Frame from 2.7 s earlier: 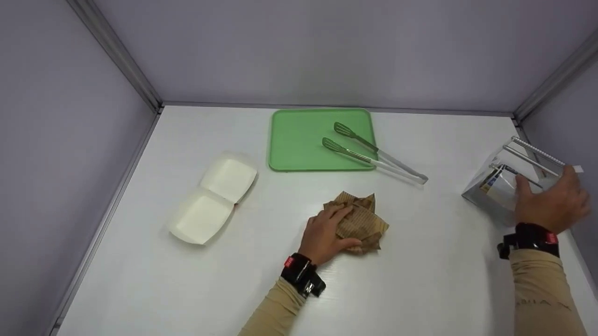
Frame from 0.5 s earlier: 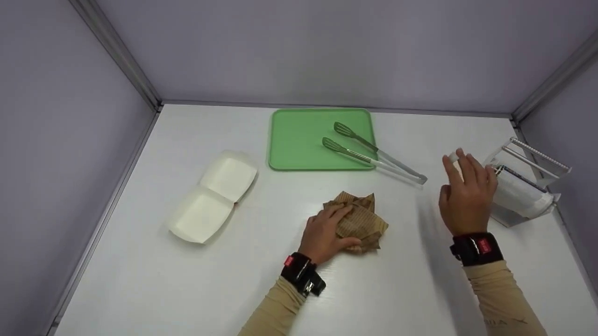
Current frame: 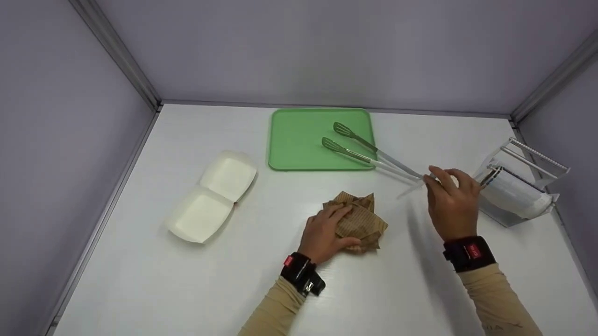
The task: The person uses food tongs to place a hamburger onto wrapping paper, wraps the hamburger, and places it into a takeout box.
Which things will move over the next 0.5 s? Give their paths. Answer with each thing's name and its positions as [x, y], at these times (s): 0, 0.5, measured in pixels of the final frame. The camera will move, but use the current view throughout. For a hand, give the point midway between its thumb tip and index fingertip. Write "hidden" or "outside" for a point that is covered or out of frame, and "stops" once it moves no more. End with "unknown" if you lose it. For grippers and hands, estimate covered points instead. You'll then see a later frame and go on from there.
black and white sticker: [416, 186] [397, 188]
right hand: [426, 178] [407, 188]

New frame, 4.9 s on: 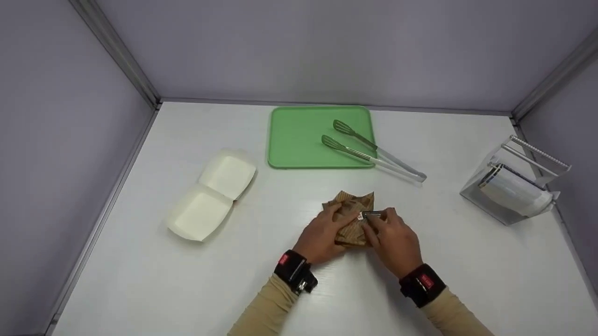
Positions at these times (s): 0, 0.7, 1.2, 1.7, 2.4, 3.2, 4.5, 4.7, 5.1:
left hand: [354, 226] [340, 204] [341, 207] [345, 205] [337, 202] [339, 204] [344, 213] [342, 213] [337, 212]
right hand: [365, 219] [363, 219] [362, 220] [364, 221] [363, 216] [368, 212] [360, 211] [363, 209] [344, 224]

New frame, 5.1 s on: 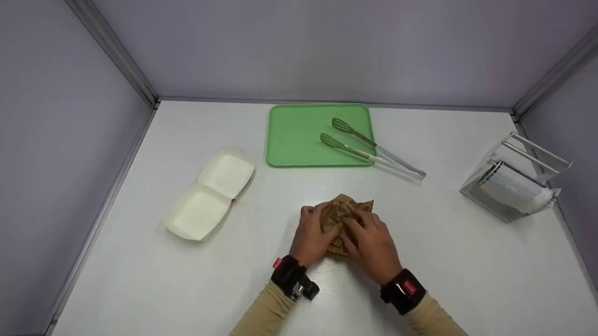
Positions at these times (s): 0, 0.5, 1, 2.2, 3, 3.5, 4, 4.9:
clamshell takeout box: [211, 194] [211, 194] [212, 193] [253, 199] [287, 196] stops
left hand: [336, 211] [265, 201] [223, 211] [276, 221] [314, 218] [342, 221] stops
right hand: [343, 223] [343, 226] [345, 224] [347, 223] [351, 225] [356, 225] [358, 218] [368, 215]

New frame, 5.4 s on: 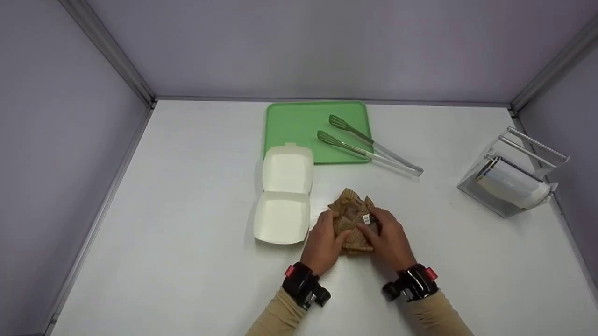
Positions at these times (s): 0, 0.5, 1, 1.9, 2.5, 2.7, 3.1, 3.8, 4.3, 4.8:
hamburger wrapped in brown paper: [353, 222] [339, 218] [312, 209] [283, 215] [291, 217] [299, 218] [304, 221] stops
clamshell takeout box: [285, 194] [285, 194] [285, 194] [285, 194] [290, 193] [298, 195] [303, 197] stops
black and white sticker: [371, 219] [357, 215] [332, 205] [300, 209] [306, 212] [315, 213] [320, 216] [316, 218] stops
left hand: [345, 220] [330, 215] [304, 205] [278, 207] [284, 212] [292, 213] [299, 218] [303, 213] stops
right hand: [362, 213] [348, 210] [323, 200] [297, 205] [304, 209] [309, 211] [315, 213] [314, 214] [315, 214] [309, 223]

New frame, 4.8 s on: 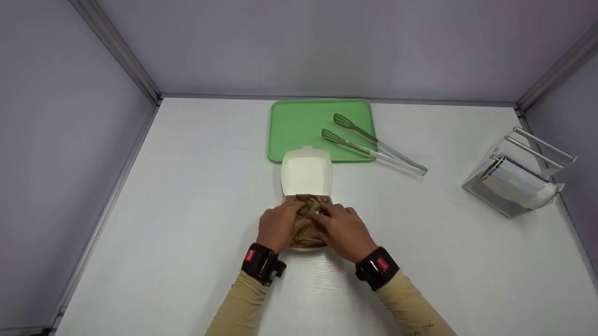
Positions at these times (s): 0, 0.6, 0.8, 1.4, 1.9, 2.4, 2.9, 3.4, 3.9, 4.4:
hamburger wrapped in brown paper: [307, 221] [307, 221] [307, 221] [306, 221] [307, 221] [307, 221] [307, 221] [307, 221] [306, 237] [306, 237]
clamshell takeout box: [306, 196] [306, 196] [306, 196] [306, 196] [306, 196] [307, 196] [308, 196] [308, 198] [307, 214] [308, 217]
left hand: [310, 211] [308, 219] [308, 216] [306, 207] [287, 176] [286, 171] [287, 173] [284, 174] [287, 190] [287, 197]
right hand: [313, 221] [315, 221] [312, 221] [313, 223] [313, 223] [313, 224] [314, 224] [314, 224] [317, 225] [324, 225]

